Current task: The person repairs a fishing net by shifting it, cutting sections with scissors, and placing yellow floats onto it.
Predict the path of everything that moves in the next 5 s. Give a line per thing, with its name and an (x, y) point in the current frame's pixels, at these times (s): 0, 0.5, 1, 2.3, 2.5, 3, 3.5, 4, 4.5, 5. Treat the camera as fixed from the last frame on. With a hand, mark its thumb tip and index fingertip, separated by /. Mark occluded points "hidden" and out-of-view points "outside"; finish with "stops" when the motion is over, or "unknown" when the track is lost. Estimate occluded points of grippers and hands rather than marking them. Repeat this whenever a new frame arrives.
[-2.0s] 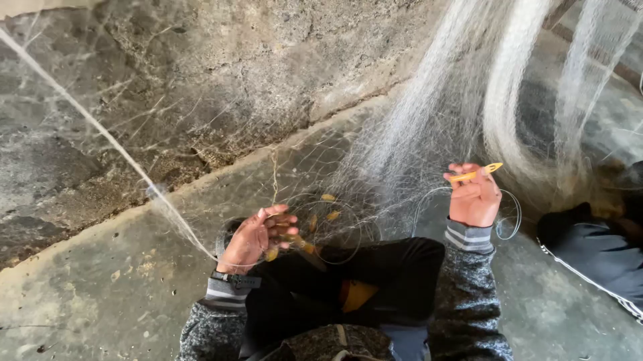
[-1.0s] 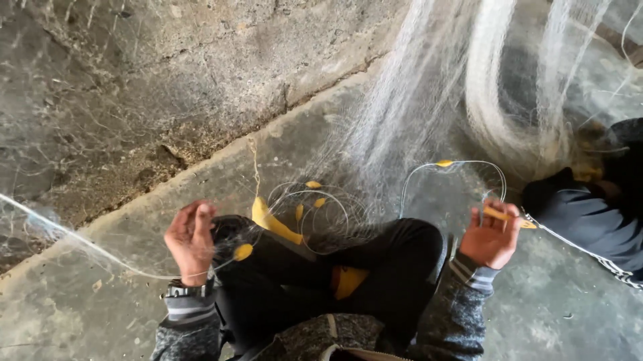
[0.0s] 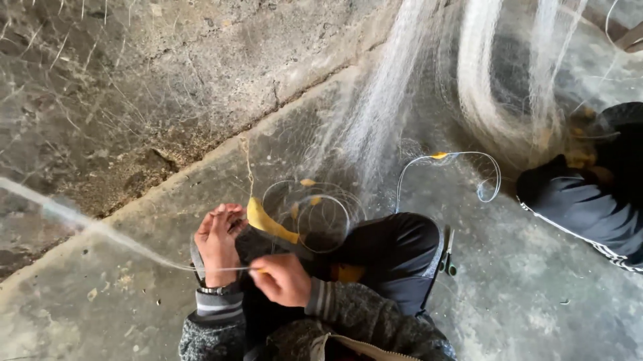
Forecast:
white mesh fishing net: (362, 125) (361, 128) (363, 131) (360, 135) (365, 136) (390, 122) (362, 137) (350, 121) (369, 129) (377, 123)
yellow netting needle: (261, 271) (281, 244) (303, 189) (233, 345) outside outside (359, 303) (395, 251) (423, 211) (451, 214)
white line with yellow floats: (251, 269) (269, 238) (282, 204) (216, 350) (220, 339) (231, 307) (247, 265) (233, 279) (232, 258) (232, 251)
left hand: (222, 207)/(230, 211) (181, 172)/(192, 176) (197, 119)/(208, 124) (310, 183)/(301, 166) (303, 154)/(300, 147) (285, 142)/(371, 115) (128, 212)/(238, 160) (96, 218)/(215, 178) (77, 195)/(164, 171) (61, 193)/(153, 162)
right hand: (250, 273)/(252, 273) (268, 242)/(264, 239) (289, 183)/(285, 187) (220, 353)/(213, 342) outside outside/(264, 360) (420, 228)/(416, 204) (330, 152)/(310, 137) (413, 203)/(405, 202) (448, 202)/(441, 199)

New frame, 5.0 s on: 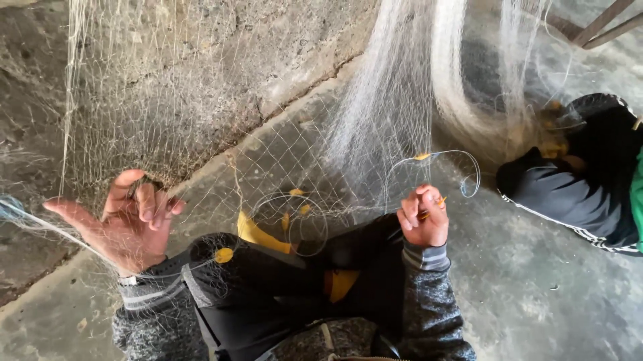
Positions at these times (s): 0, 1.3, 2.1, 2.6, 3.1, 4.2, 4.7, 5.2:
white mesh fishing net: (352, 125) (353, 120) (349, 126) (348, 124) (348, 124) (357, 102) (356, 119) (343, 121)
yellow netting needle: (432, 207) (272, 265) (432, 219) (430, 205) (289, 250) hidden (427, 164) (440, 182)
white line with yellow floats: (223, 255) (302, 206) (205, 227) (174, 223) stops
left hand: (54, 210)/(142, 175) (328, 146)/(328, 126) (162, 190)/(167, 192) (125, 227)/(130, 228) (234, 203)/(240, 191) (92, 169)/(107, 177) (64, 144)/(77, 152) (63, 138)/(79, 142)
right hand: (428, 196)/(421, 193) (253, 277)/(215, 269) (414, 200)/(406, 196) (412, 190)/(410, 185) (271, 241)/(271, 203) (328, 113)/(309, 100) (415, 156)/(403, 146) (432, 166)/(423, 157)

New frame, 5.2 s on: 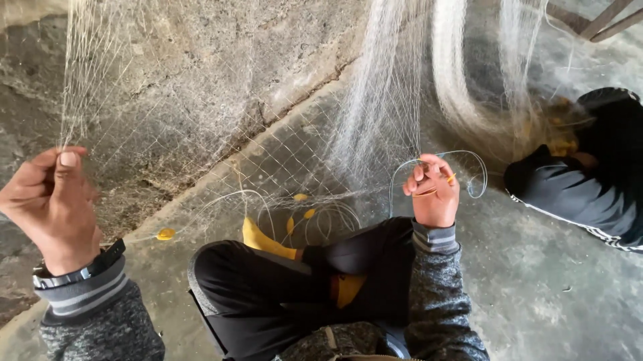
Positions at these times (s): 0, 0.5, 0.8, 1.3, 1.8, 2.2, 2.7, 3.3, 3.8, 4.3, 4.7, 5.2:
white mesh fishing net: (342, 125) (347, 126) (350, 125) (355, 122) (362, 126) (343, 132) (297, 130) (292, 101) (264, 75) (221, 58) (245, 54) (272, 55)
yellow netting needle: (442, 183) (439, 194) (442, 200) (452, 187) (423, 192) (369, 187) (349, 185) (352, 143) (405, 121) outside (358, 7) (368, 55)
left hand: (67, 151)/(82, 154) (71, 148)/(86, 154) (78, 151)/(91, 154) (141, 160)/(146, 159) (120, 154)/(127, 153) (34, 169)/(53, 170) outside/(19, 181) (50, 183)/(63, 180) (120, 187)/(125, 181) (139, 199)/(143, 189) (116, 171)/(125, 167) (153, 155)/(154, 152)
right hand: (433, 167)/(424, 159) (426, 180)/(418, 170) (431, 183)/(423, 176) (442, 171)/(439, 176) (410, 183)/(398, 168) (356, 170)/(351, 160) (334, 168)/(324, 164) (337, 134)/(330, 127) (402, 103)/(398, 94) outside outside (366, 46)/(349, 13)

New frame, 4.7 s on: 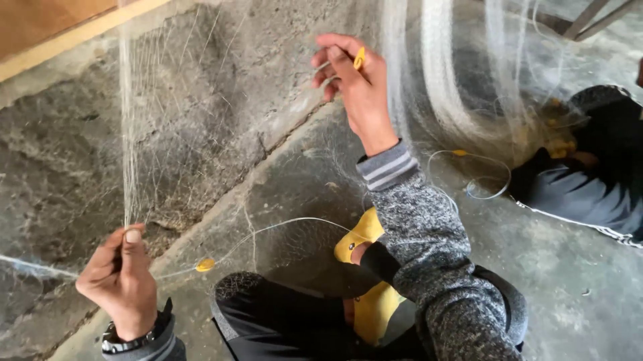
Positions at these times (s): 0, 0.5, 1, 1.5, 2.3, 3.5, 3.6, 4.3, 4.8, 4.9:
white mesh fishing net: (251, 110) (276, 104) (261, 98) (264, 99) (278, 81) (268, 110) (268, 110) (265, 112) (255, 114) (255, 113)
yellow netting needle: (358, 60) (369, 97) (303, 132) (344, 114) (389, 99) (400, 92) (404, 89) (402, 95) (355, 151) (339, 157)
left hand: (132, 232)/(140, 227) (165, 209)/(166, 206) (149, 211)/(151, 209) (144, 210)/(145, 207) (179, 203)/(176, 198) (147, 201)/(151, 201) (132, 198)/(140, 200) (76, 195)/(97, 197) (105, 214)/(121, 214) (113, 211)/(125, 212)
right hand: (332, 48)/(317, 43) (366, 89)/(348, 63) (310, 124)/(287, 101) (345, 105)/(329, 87) (391, 92)/(380, 60) (402, 82)/(387, 63) (406, 80)/(392, 58) (406, 84)/(389, 67) (357, 124)/(348, 118) (345, 131)/(336, 125)

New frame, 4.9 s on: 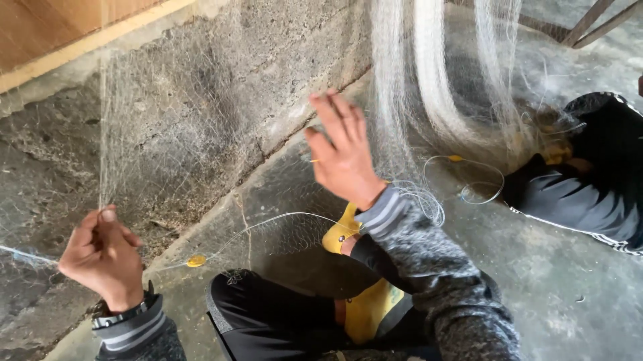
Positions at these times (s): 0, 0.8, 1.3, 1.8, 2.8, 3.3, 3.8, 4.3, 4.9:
white mesh fishing net: (236, 120) (250, 111) (283, 104) (265, 120) (268, 135) (276, 130) (286, 123) (281, 128) (263, 132)
yellow netting needle: (315, 161) (243, 179) (293, 162) (318, 124) (452, 154) (341, 229) (291, 246) (360, 152) (407, 142)
left hand: (104, 210)/(116, 211) (58, 185)/(62, 175) (199, 101)/(213, 103) (96, 92)/(107, 109) (95, 90)/(111, 97) (117, 81)/(112, 63) (281, 140)/(286, 121) (231, 146)/(240, 138) (119, 124)/(114, 105)
right hand: (321, 137)/(311, 131) (253, 161)/(236, 141) (284, 143)/(271, 120) (304, 114)/(294, 87) (444, 139)/(442, 128) (316, 217)/(303, 209) (279, 226)/(266, 209) (355, 133)/(349, 108) (395, 132)/(388, 110)

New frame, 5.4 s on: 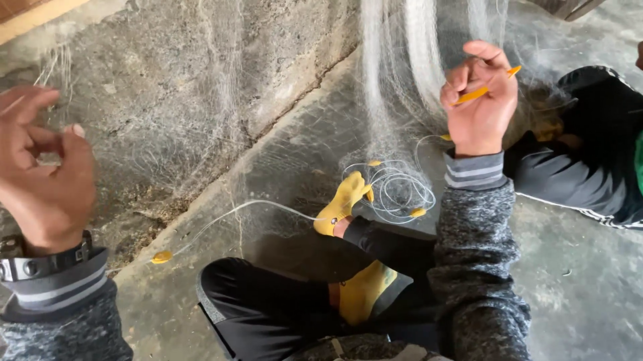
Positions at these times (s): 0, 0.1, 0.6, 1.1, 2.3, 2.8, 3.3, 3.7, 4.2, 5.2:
white mesh fishing net: (246, 120) (240, 122) (231, 126) (215, 138) (236, 138) (242, 128) (240, 120) (256, 119) (244, 124) (227, 132)
yellow netting needle: (485, 87) (485, 87) (506, 83) (515, 79) (572, 66) (388, 138) (288, 186) (260, 203) (313, 96) (478, 103)
left hand: (70, 125)/(52, 96) (68, 125)/(51, 96) (70, 122)/(61, 93) (113, 137)/(100, 111) (22, 103)/(24, 89) unknown
right hand: (480, 67)/(471, 51) (478, 67)/(469, 52) (512, 57)/(492, 46) (531, 49)/(516, 39) (574, 39)/(560, 26) (384, 127)/(358, 111) (293, 159)/(273, 139) (266, 183)/(253, 145) (305, 82)/(293, 56) (465, 93)/(466, 68)

